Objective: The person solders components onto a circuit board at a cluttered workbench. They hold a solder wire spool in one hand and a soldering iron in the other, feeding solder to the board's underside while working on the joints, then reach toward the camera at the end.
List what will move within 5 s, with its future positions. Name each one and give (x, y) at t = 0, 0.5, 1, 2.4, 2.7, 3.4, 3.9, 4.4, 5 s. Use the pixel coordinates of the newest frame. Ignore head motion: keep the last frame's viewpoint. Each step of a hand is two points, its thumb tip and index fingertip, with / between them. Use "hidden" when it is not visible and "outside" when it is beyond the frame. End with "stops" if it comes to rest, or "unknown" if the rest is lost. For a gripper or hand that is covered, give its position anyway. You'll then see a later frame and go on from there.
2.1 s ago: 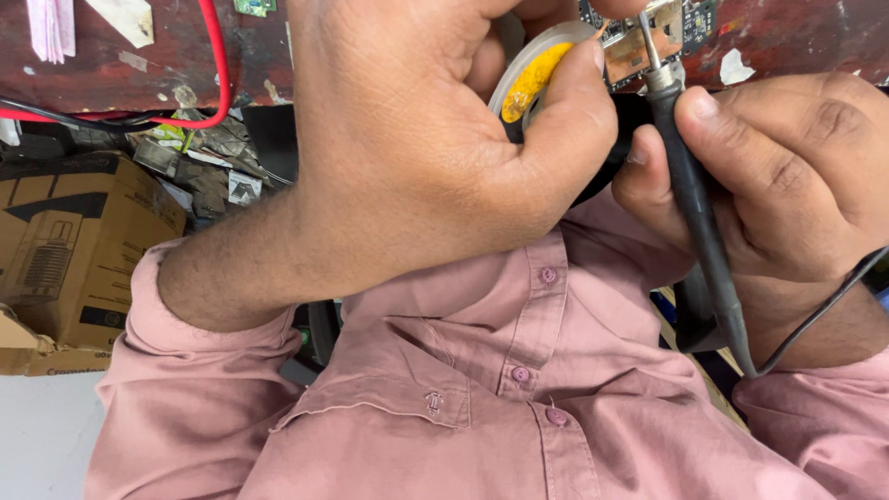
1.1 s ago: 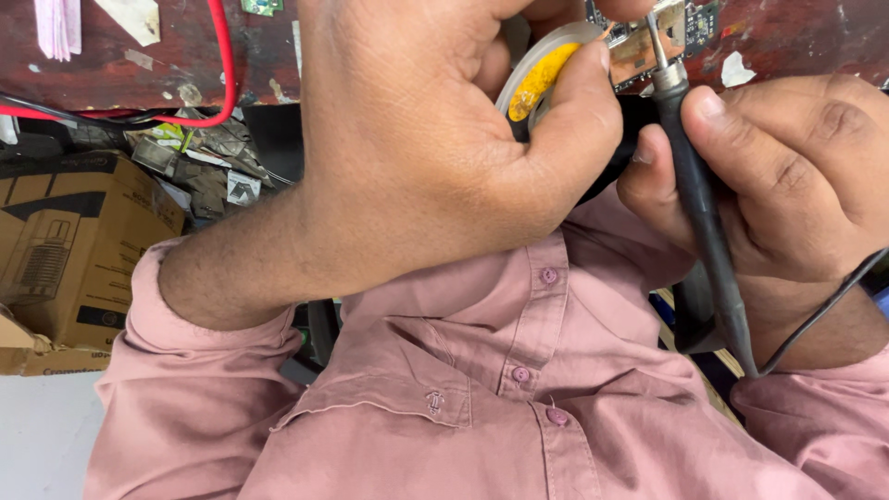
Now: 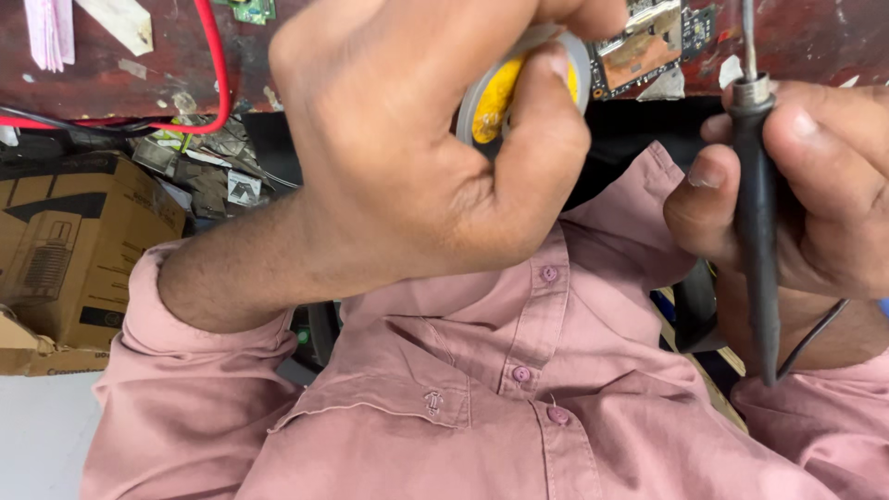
round solder wick spool with yellow label: (506, 94) (507, 95) (499, 104) (492, 106) (486, 109) (562, 159) (583, 142) (590, 140) (592, 135)
black soldering iron: (758, 206) (762, 199) (757, 201) (761, 202) (722, 209) (766, 195) (783, 215) (789, 176) (777, 203)
black circuit board with copper shield: (645, 46) (645, 46) (645, 46) (645, 46) (624, 58) (615, 58) (620, 40) stops
left hand: (546, 57)/(578, 31) (539, 51)/(568, 31) (534, 55)/(555, 36) (520, 31)/(533, 27) (501, 22)/(506, 25) (536, 67)/(531, 73) (572, 103)/(571, 59) (600, 129)/(596, 76) (582, 95)/(565, 64)
right hand: (710, 153)/(791, 111) (723, 146)/(787, 116) (714, 138)/(774, 104) (717, 142)/(762, 116) (730, 148)/(732, 113) (706, 151)/(757, 112) (726, 161)/(796, 115) (716, 162)/(789, 116) (702, 156)/(783, 111)

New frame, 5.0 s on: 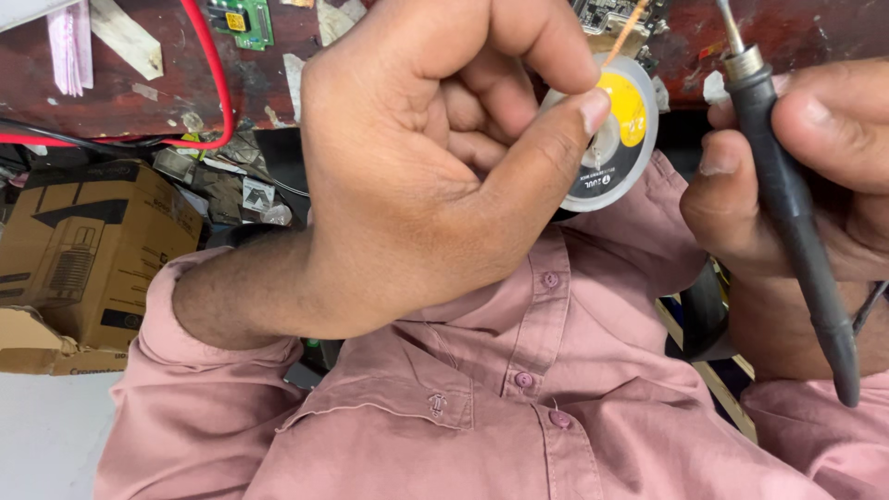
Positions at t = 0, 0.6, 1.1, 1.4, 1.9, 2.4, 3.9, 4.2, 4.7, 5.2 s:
round solder wick spool with yellow label: (600, 136) (608, 124) (613, 118) (611, 119) (616, 128) (617, 129) (635, 131) stops
black soldering iron: (789, 206) (775, 204) (768, 203) (768, 201) (770, 200) (776, 201) (784, 200) (780, 198) stops
left hand: (590, 97)/(574, 66) (563, 101)/(571, 78) (573, 94)/(586, 74) (572, 98)/(584, 76) (580, 109)/(588, 82) (575, 115)/(597, 91) (574, 116)/(607, 106) (575, 116)/(612, 103) (583, 112)/(610, 101) (582, 114)/(609, 104)
right hand: (713, 159)/(795, 114) (690, 154)/(763, 115) (686, 151)/(750, 113) (686, 149)/(752, 107) (688, 152)/(753, 105) (692, 146)/(758, 109) (703, 148)/(765, 106) stops

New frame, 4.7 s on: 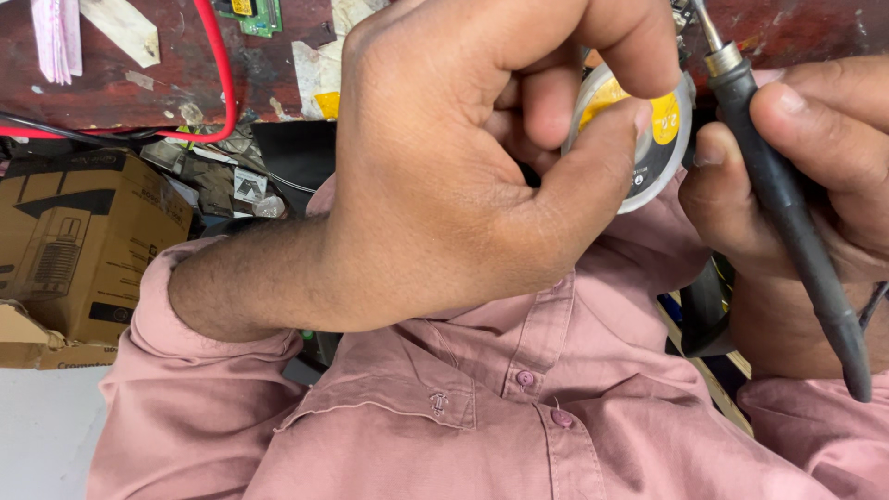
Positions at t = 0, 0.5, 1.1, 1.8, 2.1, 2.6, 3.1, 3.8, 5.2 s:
round solder wick spool with yellow label: (645, 137) (645, 138) (644, 139) (649, 134) (651, 132) (648, 136) (652, 134) (654, 132) (538, 235)
black soldering iron: (783, 200) (781, 200) (779, 201) (782, 198) (782, 198) (782, 204) (785, 199) (785, 198) (797, 179)
left hand: (593, 119)/(622, 110) (592, 122)/(621, 113) (591, 120)/(619, 111) (597, 118)/(625, 105) (599, 117)/(628, 104) (599, 122)/(630, 113) (604, 116)/(633, 113) (606, 114)/(635, 110) (547, 223)/(565, 201)
right hand: (710, 149)/(775, 104) (707, 146)/(773, 104) (705, 146)/(768, 102) (707, 146)/(769, 103) (708, 142)/(775, 98) (703, 149)/(770, 111) (709, 148)/(780, 100) (709, 150)/(778, 105) (741, 108)/(770, 110)

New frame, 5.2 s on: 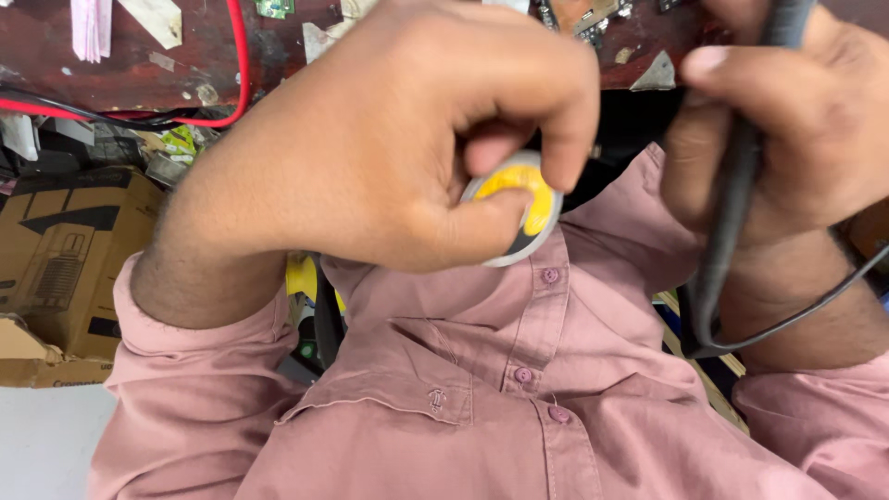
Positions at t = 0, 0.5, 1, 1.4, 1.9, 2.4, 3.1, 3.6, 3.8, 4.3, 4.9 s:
round solder wick spool with yellow label: (515, 206) (593, 113) (598, 91) (623, 76) (651, 83) (654, 79) (665, 74) (668, 78) (667, 80) (666, 84) (666, 88)
black soldering iron: (743, 156) (753, 142) (752, 145) (883, 166) (838, 133) (845, 139) (829, 160) stops
black circuit board with copper shield: (590, 14) outside outside outside stops
left hand: (523, 195)/(538, 173) (559, 100)/(545, 93) (537, 76)/(555, 73) (549, 62)/(574, 64) (571, 84)/(580, 89) (558, 74)/(586, 79) (561, 82)/(596, 78) (564, 83)/(596, 83) (563, 82)/(594, 82) (559, 87)/(589, 89) (560, 93)/(588, 92)
right hand: (694, 97)/(714, 93) (688, 90)/(711, 97) (669, 100)/(723, 99) (692, 121)/(762, 107) (704, 125)/(784, 103) (719, 124)/(793, 96) (730, 126)/(802, 88) (734, 129)/(802, 92) stops

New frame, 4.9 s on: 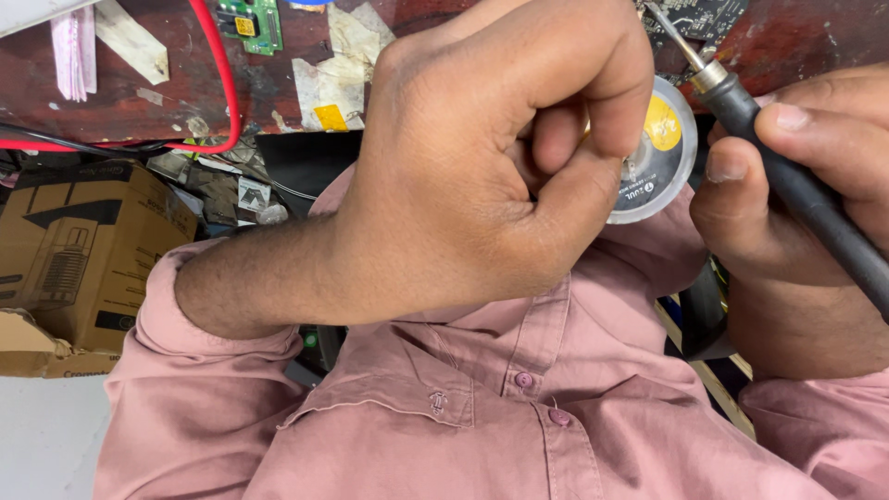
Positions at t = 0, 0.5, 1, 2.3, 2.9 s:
round solder wick spool with yellow label: (642, 149) (641, 147) (639, 148) (615, 178) (501, 185)
black soldering iron: (807, 192) (805, 190) (802, 189) (851, 163) outside
left hand: (547, 143)/(570, 152) (545, 140)/(570, 152) (545, 139)/(569, 150) (558, 158)/(568, 158) (482, 164)/(451, 150)
right hand: (719, 159)/(786, 125) (718, 163)/(785, 129) (717, 159)/(783, 125) (769, 96)/(830, 55) (878, 111)/outside

